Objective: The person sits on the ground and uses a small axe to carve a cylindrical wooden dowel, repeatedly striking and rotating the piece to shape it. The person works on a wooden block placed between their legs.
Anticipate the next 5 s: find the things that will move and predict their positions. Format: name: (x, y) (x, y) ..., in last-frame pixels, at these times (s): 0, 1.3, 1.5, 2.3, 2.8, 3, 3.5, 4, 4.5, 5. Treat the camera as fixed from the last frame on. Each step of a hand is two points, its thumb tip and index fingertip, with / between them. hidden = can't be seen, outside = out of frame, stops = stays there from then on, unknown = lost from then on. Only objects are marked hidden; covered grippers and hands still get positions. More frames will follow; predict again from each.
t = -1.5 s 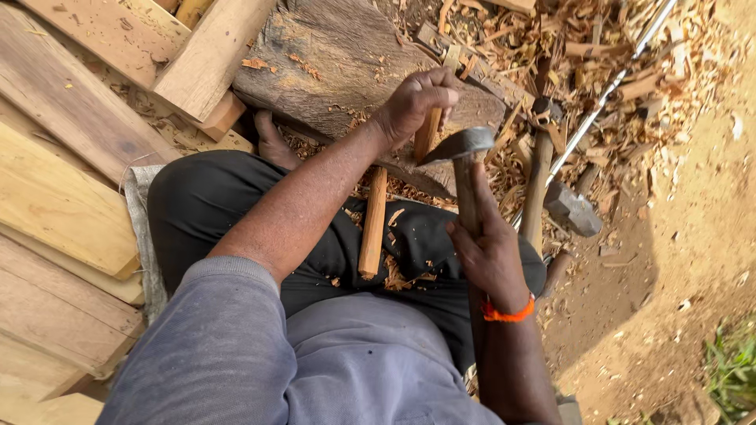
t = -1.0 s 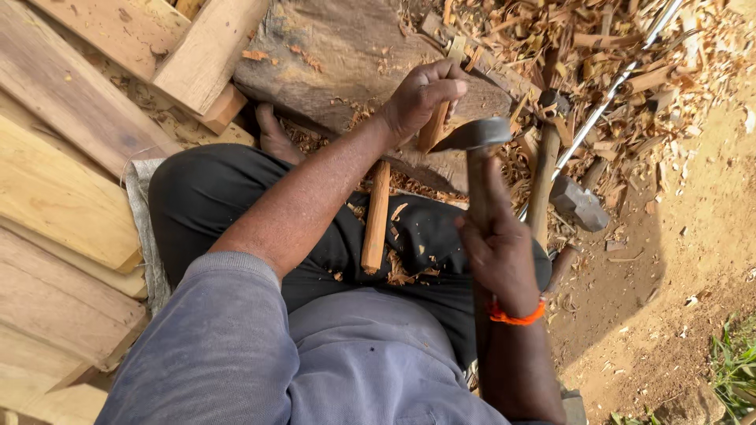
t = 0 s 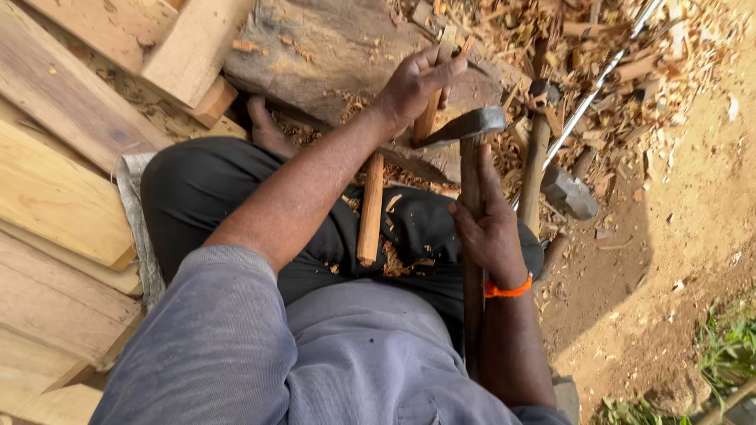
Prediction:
small axe with wooden handle: (470, 163) (506, 169) (477, 161) (458, 163) (464, 164) (502, 173) (504, 175) (497, 176) (470, 165) (488, 162)
left hand: (464, 72)/(450, 83) (451, 73)/(444, 93) (449, 75)/(444, 91) (447, 82)/(437, 86) (448, 73)/(436, 87) (444, 71)/(438, 94) (439, 61)/(432, 89) (443, 74)/(430, 76) (454, 75)/(427, 78) (441, 75)/(432, 87)
right hand: (454, 208)/(487, 149) (469, 213)/(518, 150) (459, 210)/(497, 146) (452, 213)/(480, 150) (455, 209)/(487, 145) (479, 225)/(520, 165) (479, 223)/(521, 165) (470, 222)/(510, 165) (458, 215)/(489, 154) (465, 219)/(509, 153)

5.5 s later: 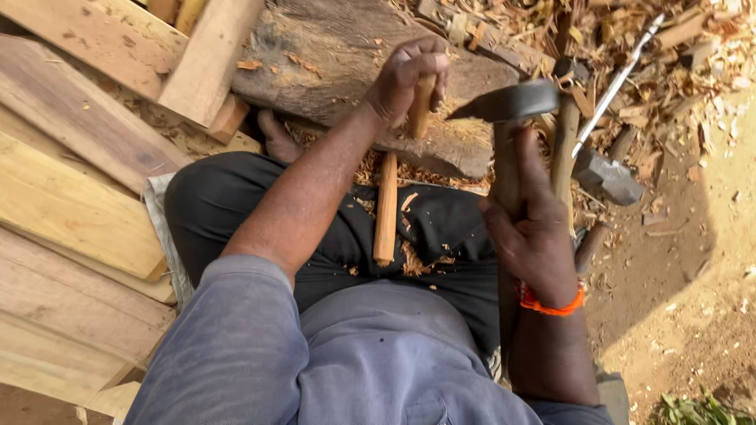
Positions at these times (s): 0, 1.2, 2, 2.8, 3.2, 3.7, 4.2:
small axe with wooden handle: (507, 146) (456, 161) (503, 168) (495, 168) (495, 161) (498, 170) (499, 167)
short wooden dowel: (422, 103) (419, 119) (424, 116) (430, 116) (432, 110) (436, 120) (424, 116)
left hand: (439, 72)/(435, 82) (437, 67)/(435, 95) (448, 73)/(443, 81) (463, 86)/(456, 90) (468, 88)/(453, 86) (465, 79)/(458, 87) (445, 71)/(438, 82)
right hand: (483, 214)/(524, 143) (459, 216)/(479, 143) (475, 216)/(510, 148) (475, 217)/(505, 151) (477, 217)/(506, 151) (478, 219)/(505, 154) (474, 212)/(505, 146)

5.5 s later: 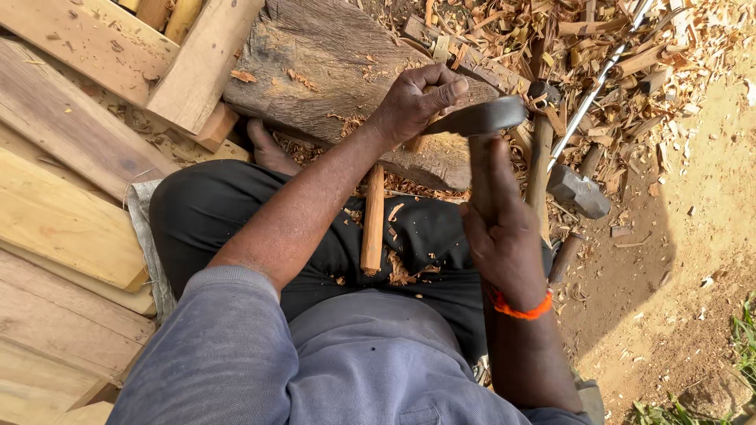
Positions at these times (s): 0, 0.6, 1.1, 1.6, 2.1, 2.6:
small axe with wooden handle: (482, 157) (475, 167) (473, 160) (481, 157) (519, 156) (483, 165)
short wooden dowel: (423, 119) (416, 118) (420, 117) (414, 116) (414, 114) (402, 116)
left hand: (461, 85)/(448, 100) (444, 70)/(435, 85) (448, 72)/(434, 88) (447, 76)/(433, 84) (430, 54)/(430, 88) (414, 55)/(419, 90)
right hand: (473, 214)/(499, 147) (466, 219)/(497, 152) (455, 216)/(483, 146) (463, 216)/(497, 147) (489, 216)/(534, 146) (463, 216)/(493, 149)

